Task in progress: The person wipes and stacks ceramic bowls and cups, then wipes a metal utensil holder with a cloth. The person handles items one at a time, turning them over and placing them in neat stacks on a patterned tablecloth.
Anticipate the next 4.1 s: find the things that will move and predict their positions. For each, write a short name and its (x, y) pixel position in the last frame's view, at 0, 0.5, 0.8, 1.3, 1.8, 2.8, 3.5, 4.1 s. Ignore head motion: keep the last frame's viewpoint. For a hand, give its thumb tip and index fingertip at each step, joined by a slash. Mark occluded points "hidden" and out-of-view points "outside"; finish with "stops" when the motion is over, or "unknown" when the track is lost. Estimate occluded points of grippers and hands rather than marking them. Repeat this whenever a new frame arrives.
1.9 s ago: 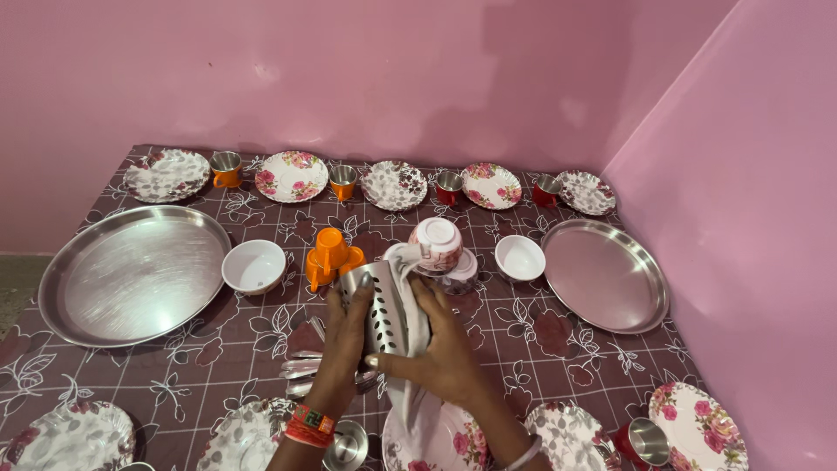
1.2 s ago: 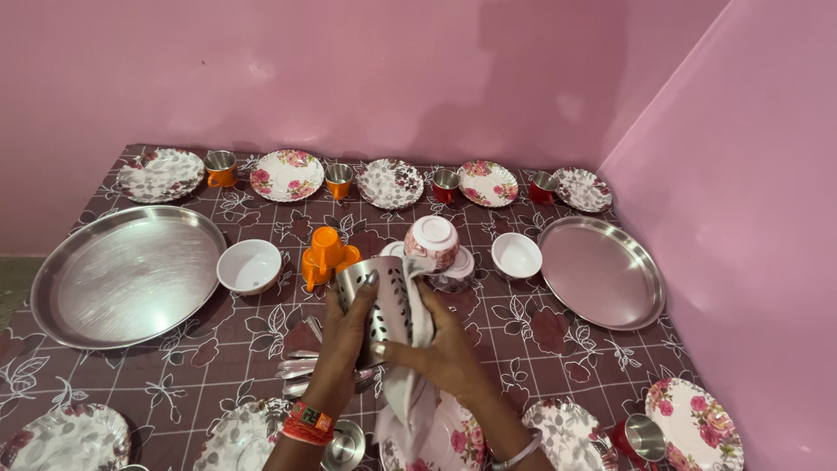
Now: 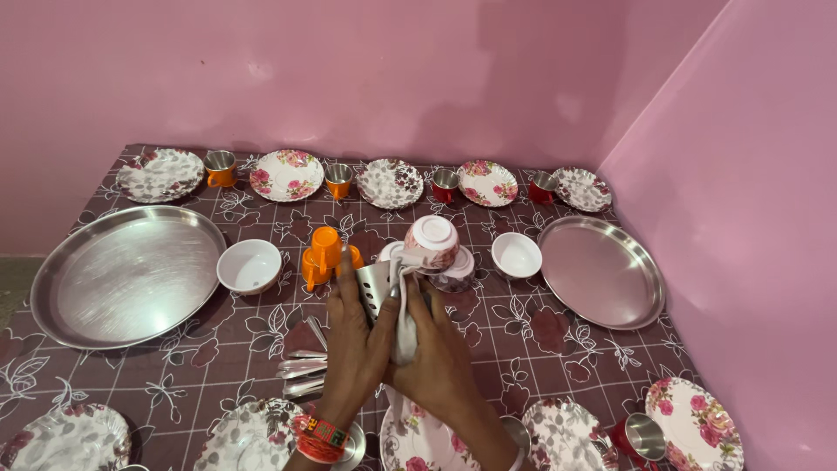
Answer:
perforated steel utensil holder: (379, 304) (385, 309) (384, 308) (373, 308) (377, 323) (370, 304) (371, 312) (386, 313)
white cloth: (404, 327) (422, 350) (416, 334) (398, 333) (414, 352) (402, 315) (397, 301) (417, 362)
left hand: (394, 296)/(337, 252) (360, 288)/(344, 258) (372, 281)/(333, 255) (379, 284)/(361, 261) (356, 288)/(357, 281) (362, 270)/(363, 258) (371, 274)/(350, 257) (350, 275)/(347, 265)
right hand: (375, 367)/(415, 272) (408, 337)/(412, 284) (379, 358)/(409, 277) (372, 380)/(398, 279) (403, 313)/(407, 282) (373, 352)/(402, 258) (371, 359)/(405, 267) (400, 333)/(405, 290)

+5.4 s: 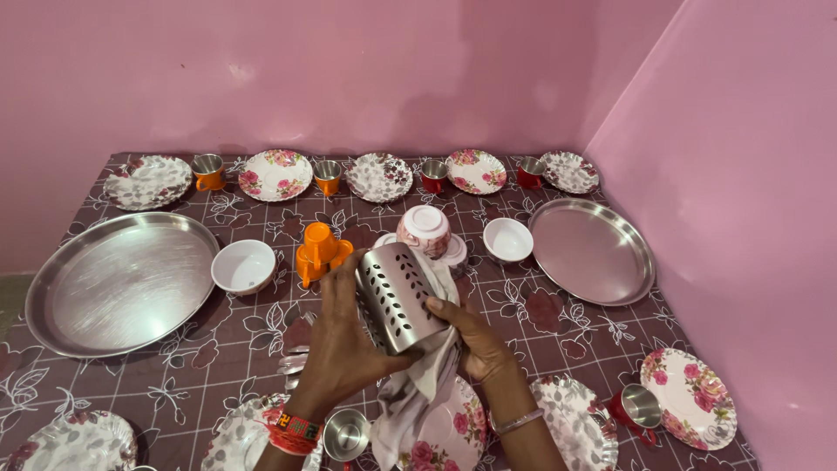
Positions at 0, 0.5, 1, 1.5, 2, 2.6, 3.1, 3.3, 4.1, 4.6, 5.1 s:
perforated steel utensil holder: (399, 297) (392, 302) (400, 297) (373, 297) (369, 308) (376, 298) (364, 312) (369, 312) (386, 298) (385, 297) (371, 303)
white cloth: (432, 360) (423, 299) (440, 357) (435, 334) (447, 291) (389, 364) (394, 366) (380, 365) (380, 407) (415, 391) (399, 353)
left hand: (419, 359)/(351, 251) (399, 373)/(365, 254) (394, 320)/(351, 271) (332, 293)/(345, 291) (343, 299)/(350, 304) (366, 286)/(362, 283) (353, 294)/(363, 303) (349, 292)/(363, 296) (358, 280)/(362, 272) (362, 279)/(363, 281) (335, 279)/(349, 280)
right hand: (432, 300)/(422, 289) (399, 337)/(421, 274) (449, 287)/(429, 282) (443, 278)/(430, 283) (471, 258)/(480, 240) (417, 318)/(416, 315) (410, 335)/(398, 314) (385, 381)/(378, 326) (382, 367)/(372, 308) (383, 352)/(366, 311) (368, 351)/(374, 305)

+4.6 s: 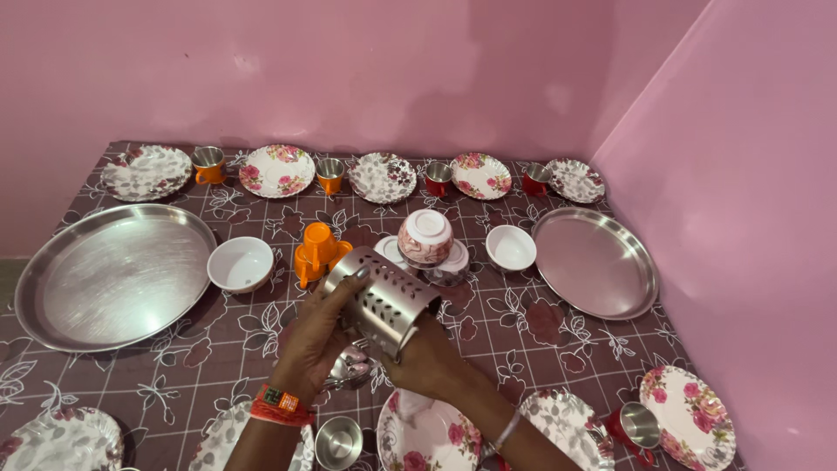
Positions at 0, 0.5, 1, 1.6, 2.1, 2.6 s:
perforated steel utensil holder: (382, 300) (367, 305) (355, 309) (357, 321) (349, 309) (338, 315)
white cloth: (408, 396) (393, 358) (392, 337) (400, 323) (433, 311) (444, 319)
left hand: (359, 280)/(360, 281) (332, 279)/(346, 280) (307, 282)/(357, 293) (328, 287)/(361, 301) (306, 283)/(330, 290) (308, 288)/(319, 285)
right hand: (377, 356)/(361, 312) (362, 355)/(370, 307) (384, 342)/(372, 324) (377, 313)/(359, 281) (431, 301)/(435, 261) (459, 283)/(461, 287)

